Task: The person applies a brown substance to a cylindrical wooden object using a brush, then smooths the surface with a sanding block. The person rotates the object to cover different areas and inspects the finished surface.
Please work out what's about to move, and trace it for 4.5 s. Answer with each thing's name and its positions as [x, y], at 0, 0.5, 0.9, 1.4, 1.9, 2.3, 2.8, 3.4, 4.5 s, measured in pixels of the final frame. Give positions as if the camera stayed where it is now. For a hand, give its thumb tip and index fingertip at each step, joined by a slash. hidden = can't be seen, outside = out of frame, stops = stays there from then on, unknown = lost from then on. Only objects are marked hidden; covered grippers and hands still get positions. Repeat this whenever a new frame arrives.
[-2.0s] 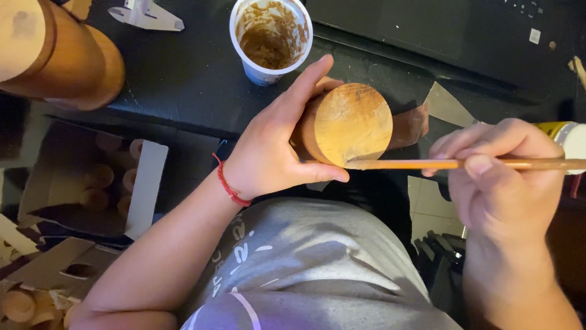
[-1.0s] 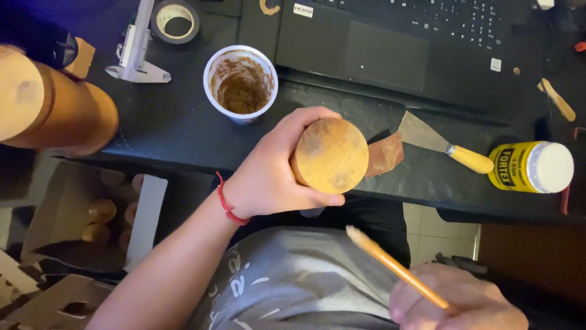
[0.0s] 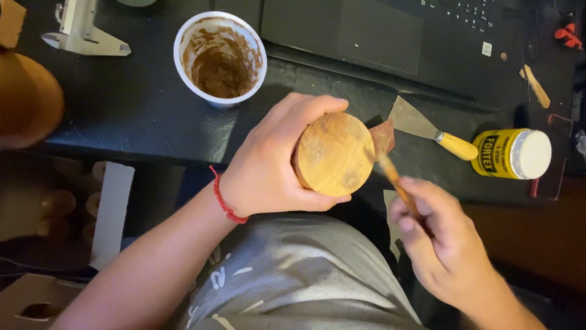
thin orange brush stick: [403, 194] [386, 185] [385, 191] [389, 191] [391, 185] [383, 185] [378, 184] [382, 183] [387, 199]
right hand: [407, 221]/[403, 183] [438, 215]/[389, 180] [440, 212]/[394, 179] [399, 193]/[377, 219] [406, 191]/[370, 191] [404, 194]/[378, 188] [415, 193]/[382, 167] [415, 172]/[392, 169] [398, 203]/[395, 189]

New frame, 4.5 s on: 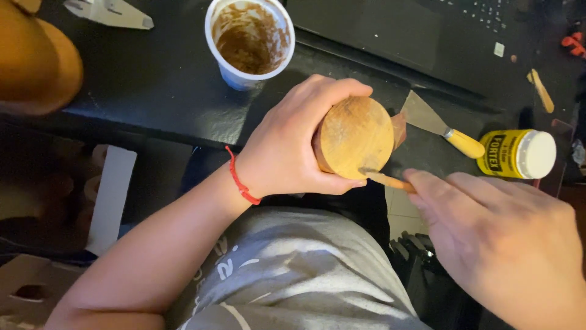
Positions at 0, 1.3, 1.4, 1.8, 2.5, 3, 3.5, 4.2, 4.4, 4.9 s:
thin orange brush stick: [405, 186] [396, 206] [394, 203] [413, 189] [390, 195] [407, 204] [381, 209] [368, 219] [367, 217] [438, 210]
left hand: [361, 184]/[364, 97] [356, 179]/[369, 92] [363, 179]/[369, 92] [366, 181]/[369, 93] [364, 181]/[369, 93] [366, 181]/[369, 93] [364, 176]/[369, 95] [356, 176]/[364, 95] [350, 177]/[365, 96] [363, 183]/[362, 91]
right hand: [415, 190]/[413, 176] [374, 195]/[378, 164] [378, 192]/[375, 163] [388, 196]/[378, 152] [380, 181]/[370, 166] [386, 185]/[380, 166] [370, 195]/[366, 169] [373, 211]/[348, 173] [371, 213]/[347, 171] [395, 207]/[417, 231]

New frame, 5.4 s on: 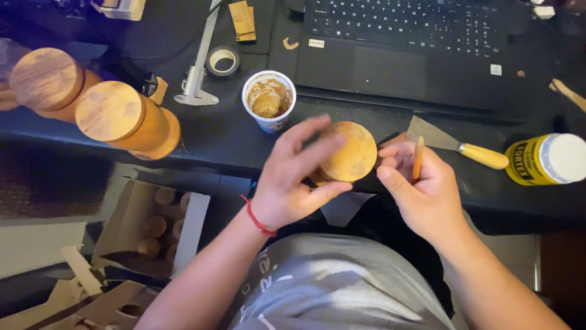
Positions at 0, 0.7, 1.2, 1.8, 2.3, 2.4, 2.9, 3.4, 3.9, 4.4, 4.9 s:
turned wooden cylinder: [344, 154] [341, 158] [341, 158] [236, 218] [192, 262] [187, 274] [164, 304] [162, 304] [167, 312] [173, 313] [179, 301]
thin orange brush stick: [418, 160] [426, 195] [401, 132] [364, 106] stops
reddish-brown sandpaper piece: [394, 144] [394, 144] [394, 144] [394, 144] [387, 152] [346, 194] [178, 310] [186, 316] [227, 290] [211, 316] [188, 314]
left hand: [348, 183]/[340, 139] [258, 92]/[252, 116] [346, 198]/[300, 121] [257, 239]/[222, 183] [227, 278]/[181, 233] [223, 287]/[171, 247] [197, 322]/[157, 279] [195, 323]/[143, 282] outside/[157, 290] outside/[166, 290] [204, 323]/[176, 281]
right hand: [381, 169]/[380, 158] [399, 200]/[394, 198] [421, 150]/[404, 132] [413, 144]/[405, 122] [392, 160]/[390, 147] [347, 199]/[359, 173] [195, 312]/[170, 286] outside/[188, 301] [227, 279]/[235, 276] outside/[212, 280] [211, 329]/[201, 321]

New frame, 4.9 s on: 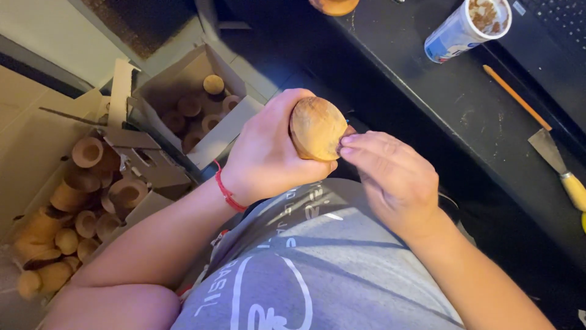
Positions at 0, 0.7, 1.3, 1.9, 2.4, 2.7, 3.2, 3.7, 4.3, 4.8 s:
turned wooden cylinder: [318, 130] [282, 129] [276, 145] [294, 163] [302, 167] [300, 172] [302, 172] [298, 175] [314, 186] [316, 177]
reddish-brown sandpaper piece: [349, 136] [308, 129] [294, 137] [322, 151] [312, 170] [308, 169] [317, 164] [317, 157] [309, 153] [352, 141]
left hand: [332, 161]/[319, 114] [300, 152]/[284, 125] [291, 169]/[291, 129] [301, 188]/[306, 138] [309, 196]/[312, 144] [311, 201]/[313, 151] [314, 203]/[308, 148] [300, 202]/[311, 153] [315, 216]/[318, 169] [316, 211]/[324, 156]
right hand: [359, 161]/[344, 154] [323, 136]/[305, 133] [307, 149]/[295, 140] [328, 161]/[324, 159] [324, 189]/[308, 179] [322, 190]/[306, 180] [330, 176]/[318, 179] [335, 172]/[322, 169] [335, 175]/[314, 165] [362, 132]/[366, 124]

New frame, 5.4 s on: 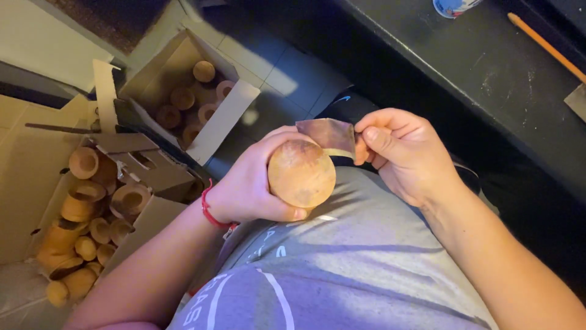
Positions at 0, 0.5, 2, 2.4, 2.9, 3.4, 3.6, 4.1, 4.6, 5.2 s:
turned wooden cylinder: [301, 175] [313, 186] [300, 176] [298, 177] [303, 181] [311, 185] [310, 182] [311, 175] [311, 177] [302, 184]
reddish-brown sandpaper piece: [328, 137] [336, 144] [326, 165] [317, 180] [322, 171] [328, 182] [326, 175] [322, 181] [317, 183] [322, 164]
left hand: [305, 214]/[314, 150] [311, 227]/[329, 156] [301, 209]/[322, 152] [297, 209]/[320, 152] [306, 213]/[322, 159] [315, 218]/[329, 160] [312, 219]/[327, 162] [322, 209]/[324, 157] [321, 212]/[326, 155] [302, 213]/[318, 159]
right hand: [367, 134]/[359, 128] [355, 136]/[343, 143] [342, 186]/[329, 174] [337, 201]/[320, 189] [343, 198]/[324, 181] [346, 219]/[323, 199] [348, 201]/[328, 181] [338, 210]/[321, 190] [330, 220]/[315, 205] [336, 163]/[330, 160]

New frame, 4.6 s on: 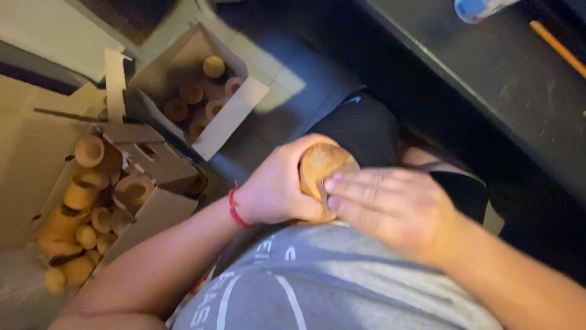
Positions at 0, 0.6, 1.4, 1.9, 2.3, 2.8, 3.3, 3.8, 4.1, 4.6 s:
turned wooden cylinder: [326, 176] [315, 182] [323, 176] [320, 174] [316, 171] [328, 184] [326, 184] [336, 182] [333, 186] [315, 165]
reddish-brown sandpaper piece: [335, 182] [337, 163] [352, 164] hidden hidden hidden hidden hidden hidden hidden
left hand: [335, 212]/[342, 154] [315, 212]/[332, 158] [324, 206]/[343, 158] [327, 203]/[341, 151] [328, 207]/[339, 154] [332, 211]/[336, 166] [330, 213]/[338, 157] [334, 213]/[345, 159] [333, 214]/[344, 164] [315, 199]/[329, 141]
right hand: [347, 221]/[332, 204] [351, 163]/[345, 159] [376, 189]/[354, 182] [352, 185]/[334, 172] [339, 205]/[320, 190] [334, 177]/[335, 180] [334, 201]/[308, 186] [346, 180]/[334, 179] [339, 188]/[326, 192] [403, 182]/[384, 187]

